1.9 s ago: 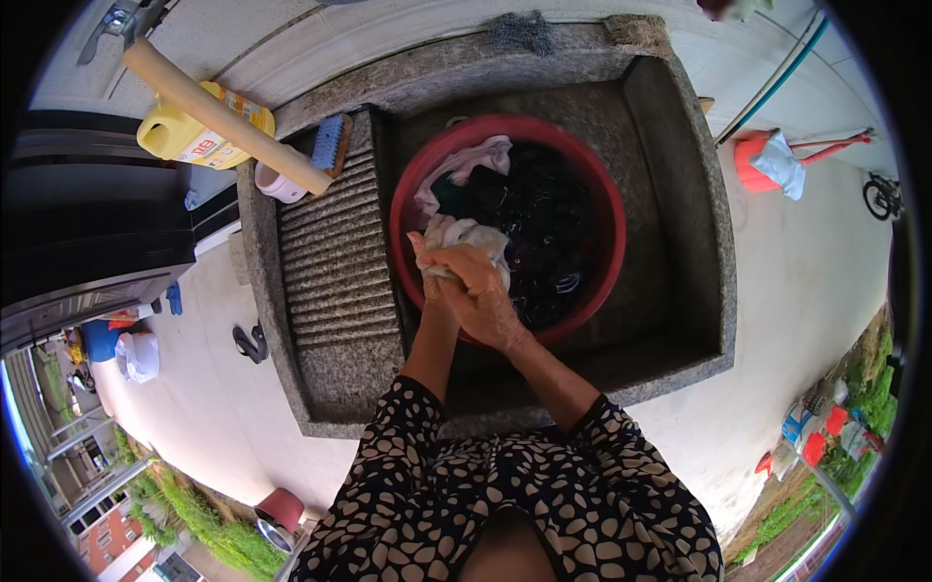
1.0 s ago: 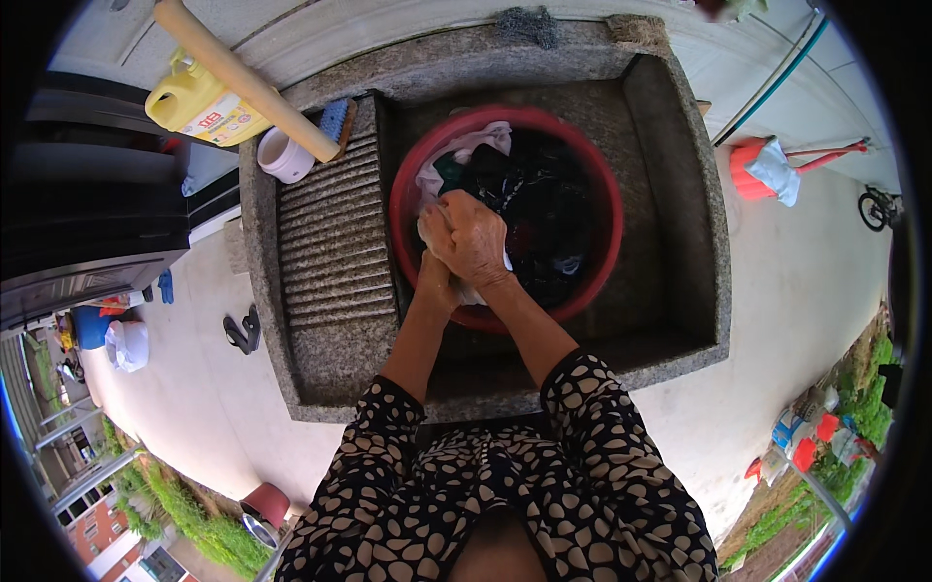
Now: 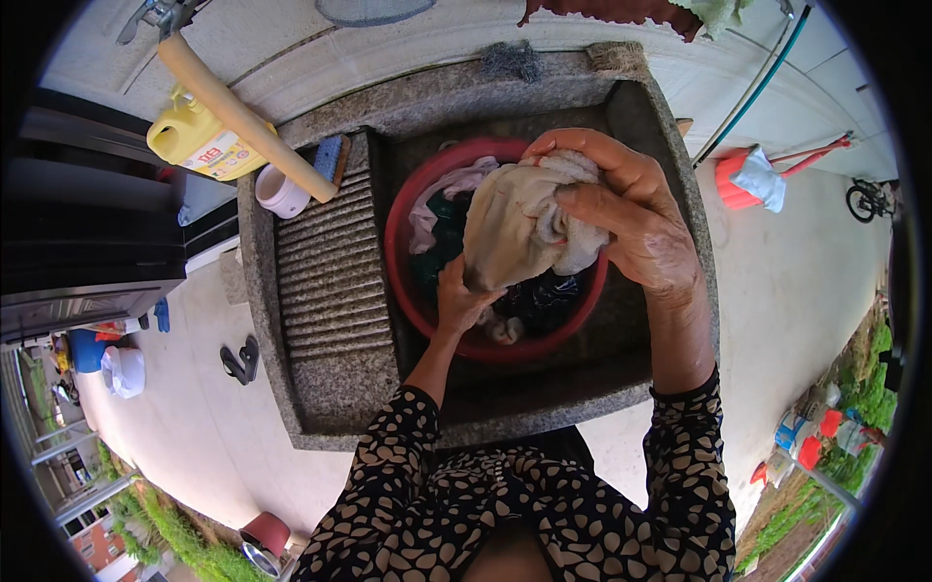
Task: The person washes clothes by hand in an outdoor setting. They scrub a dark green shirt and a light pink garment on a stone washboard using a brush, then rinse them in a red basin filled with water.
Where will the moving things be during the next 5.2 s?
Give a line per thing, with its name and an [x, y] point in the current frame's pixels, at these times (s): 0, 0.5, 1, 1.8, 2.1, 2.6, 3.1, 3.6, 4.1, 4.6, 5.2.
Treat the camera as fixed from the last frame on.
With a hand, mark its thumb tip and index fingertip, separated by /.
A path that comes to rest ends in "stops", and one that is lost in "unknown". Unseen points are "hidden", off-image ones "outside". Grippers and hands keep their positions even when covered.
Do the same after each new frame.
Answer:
beige striped towel: [527, 218] [492, 260] [491, 263] [493, 271] [456, 317] [506, 252] [491, 283] [509, 259] [502, 281] [473, 274] [456, 311]
left hand: [500, 290]/[470, 250] [474, 280]/[457, 262] [477, 298]/[451, 244] [457, 284]/[455, 289] [429, 229]/[503, 243] [442, 251]/[470, 241] [435, 260]/[491, 251] [526, 317]/[472, 235] [509, 329]/[516, 273] [423, 260]/[461, 232] [444, 349]/[454, 321]
right hand: [564, 199]/[535, 157] [543, 260]/[533, 220] [519, 259]/[511, 221] [513, 259]/[488, 226] [484, 323]/[418, 265] [556, 214]/[593, 151] [556, 242]/[488, 210] [517, 226]/[502, 203] [493, 249]/[487, 214] [509, 246]/[524, 226] [469, 227]/[467, 222]

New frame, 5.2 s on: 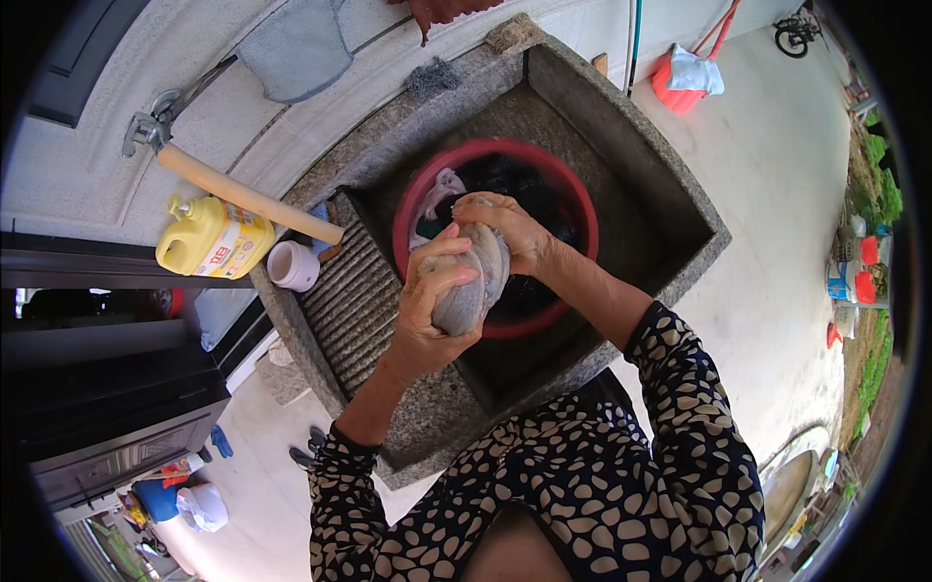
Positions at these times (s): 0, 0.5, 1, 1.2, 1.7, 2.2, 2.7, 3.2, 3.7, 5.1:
beige striped towel: [478, 276] [494, 283] [479, 270] [535, 257] [653, 140] [642, 139] stops
dark green garment with white stripes: [448, 250] [448, 250] [448, 250] [448, 250] [448, 250] [448, 250] [448, 250] [448, 250] [481, 283] [490, 253]
left hand: [483, 313]/[477, 273] [496, 327]/[508, 307] [413, 237]/[410, 222] [510, 223]/[490, 198] [661, 161]/[633, 120] [648, 148]/[637, 119] [556, 208]/[533, 186] [499, 315]/[491, 299] [481, 287]/[483, 298] [466, 276]/[450, 272]
right hand: [459, 212]/[456, 209] [466, 235]/[469, 237] [531, 272]/[520, 228] [575, 262]/[563, 167] [682, 150]/[676, 114] [647, 160]/[639, 129] [681, 117]/[668, 90] [476, 241]/[457, 223] [546, 234]/[549, 230] [500, 226]/[498, 230]

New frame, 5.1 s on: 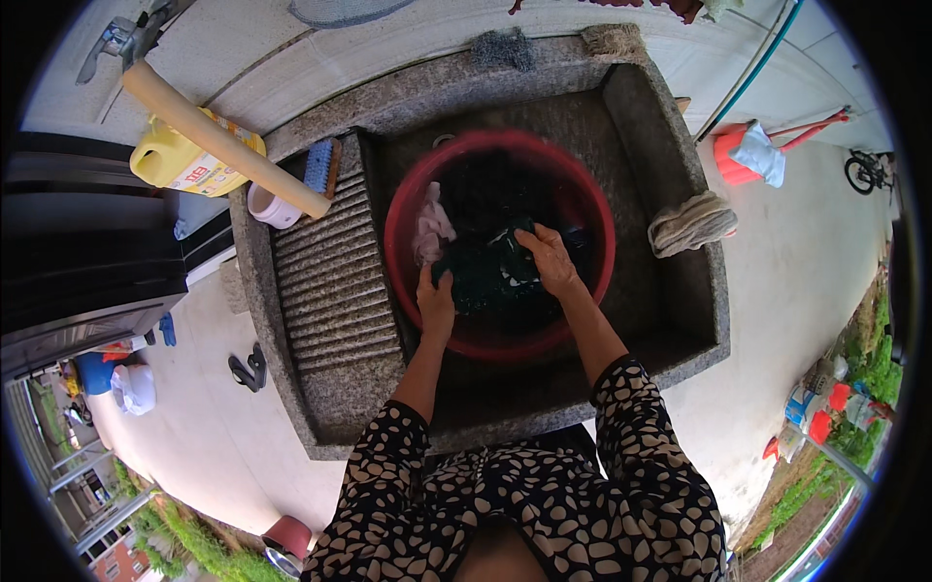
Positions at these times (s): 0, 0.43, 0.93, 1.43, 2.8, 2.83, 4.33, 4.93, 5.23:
dark green garment with white stripes: [488, 269] [442, 301] [462, 295] [517, 250] [516, 307] [486, 301] [483, 298] [495, 255] [497, 268]
left hand: [453, 271]/[438, 257] [422, 276]/[444, 267] [437, 271]/[469, 269] [476, 258]/[451, 229] [443, 237]/[466, 240] [448, 237]/[469, 238] [417, 249]/[441, 258] [455, 226]/[436, 216] [456, 230]/[443, 213]
right hand: [509, 236]/[505, 238] [414, 312]/[434, 312] [469, 255]/[487, 266] [531, 183]/[556, 170] [435, 267]/[451, 266] [447, 249]/[461, 255] [420, 277]/[442, 283] [508, 210]/[509, 179] [520, 212]/[514, 191]

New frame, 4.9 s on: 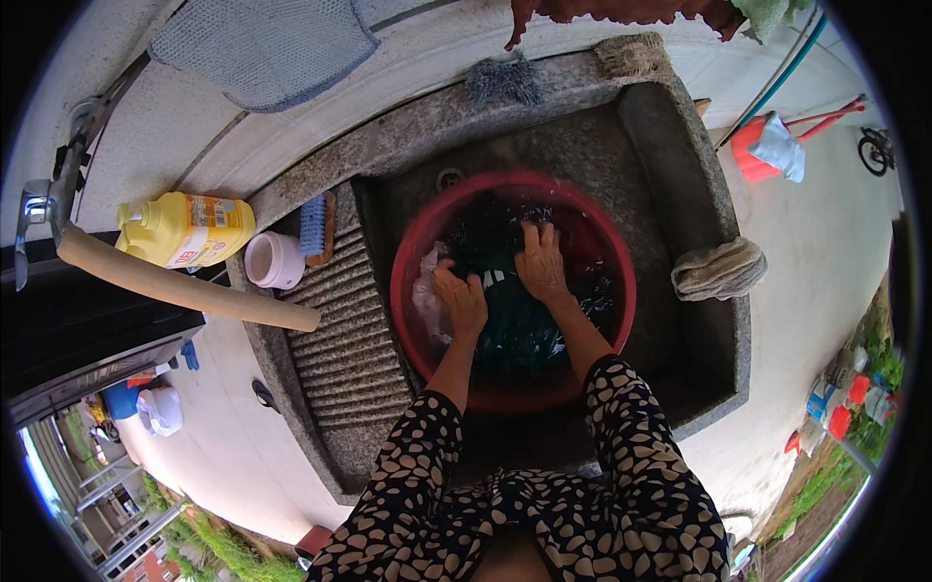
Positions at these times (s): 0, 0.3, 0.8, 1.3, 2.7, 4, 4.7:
dark green garment with white stripes: [510, 308] [513, 318] [485, 306] [478, 346] [507, 298] [453, 372] [447, 340]
left hand: [467, 270]/[447, 260] [469, 272]/[454, 255] [431, 286]/[444, 273] [436, 332]/[454, 321] [452, 278]/[441, 270] [439, 331]/[473, 320] [445, 325]/[469, 313]
right hand: [523, 250]/[522, 217] [535, 246]/[529, 223] [455, 317]/[451, 306] [419, 359]/[440, 361] [557, 225]/[545, 213] [454, 427]/[433, 378] [467, 333]/[483, 325]

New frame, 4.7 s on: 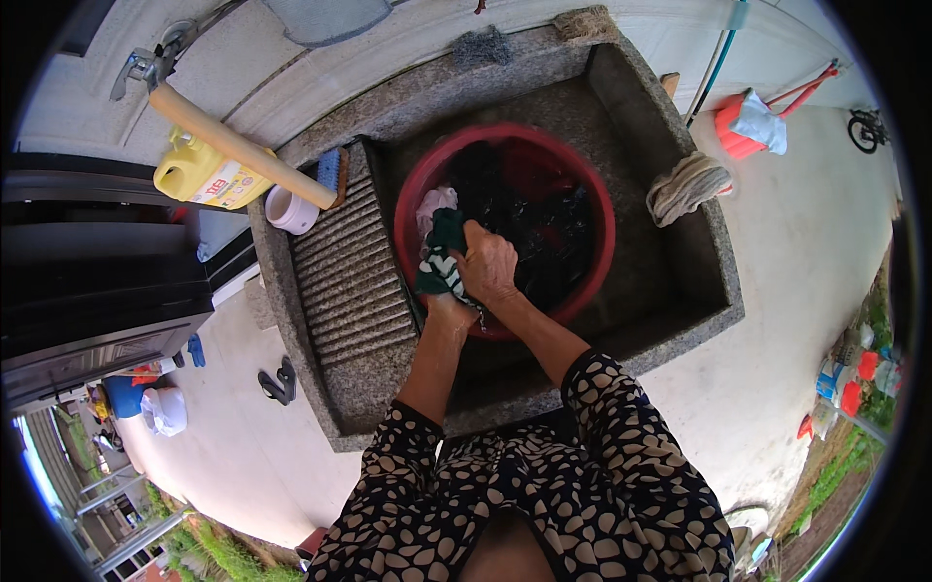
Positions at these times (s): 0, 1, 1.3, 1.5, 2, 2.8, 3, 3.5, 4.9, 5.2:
dark green garment with white stripes: [444, 262] [473, 262] [462, 268] [468, 259] [475, 273] [502, 250] [467, 255] [460, 246] [451, 266] [445, 275]
left hand: [442, 248]/[463, 238] [432, 231]/[464, 232] [439, 239]/[470, 236] [454, 240]/[476, 238] [451, 250]/[468, 250] [460, 237]/[449, 222] [426, 233]/[449, 225] [451, 229]/[471, 224] [423, 246]/[445, 234] [416, 256]/[433, 258]
right hand: [462, 256]/[476, 246] [481, 293]/[469, 288] [422, 252]/[440, 244] [440, 233]/[457, 233] [456, 251]/[471, 258] [531, 228]/[515, 218] [481, 266]/[462, 264] [457, 206]/[471, 216] [421, 254]/[430, 251] [424, 279]/[432, 277]

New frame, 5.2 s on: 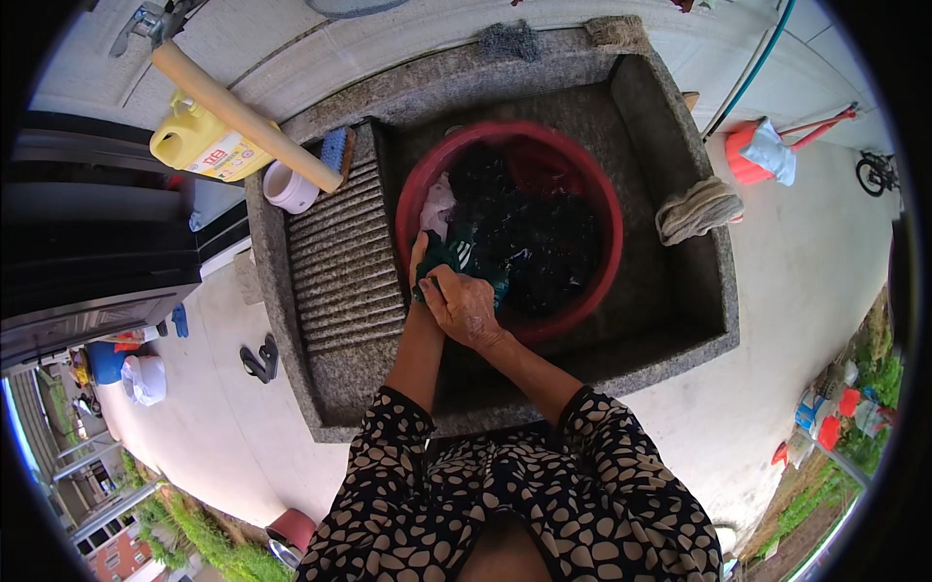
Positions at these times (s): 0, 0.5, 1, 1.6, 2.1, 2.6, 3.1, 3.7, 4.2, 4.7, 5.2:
dark green garment with white stripes: [456, 268] [501, 238] [503, 237] [470, 257] [499, 232] [492, 235] [469, 274] [358, 275] [368, 263] [375, 271] [377, 270]
left hand: [428, 244]/[445, 249] [443, 216]/[431, 206] [467, 224]/[467, 224] [449, 230]/[476, 225] [446, 224]/[452, 216] [481, 256]/[474, 243] [461, 237]/[496, 237] [320, 281]/[327, 277] [350, 243]/[343, 241] [353, 245]/[352, 243] [357, 244]/[353, 245]
right hand: [434, 269]/[443, 268] [527, 248]/[536, 208] [540, 231]/[534, 223] [450, 219]/[465, 224] [536, 205]/[548, 198] [541, 239]/[531, 220] [444, 309]/[429, 279] [361, 258]/[364, 246] [353, 226]/[360, 223] [363, 236]/[369, 226] [360, 237]/[366, 231]

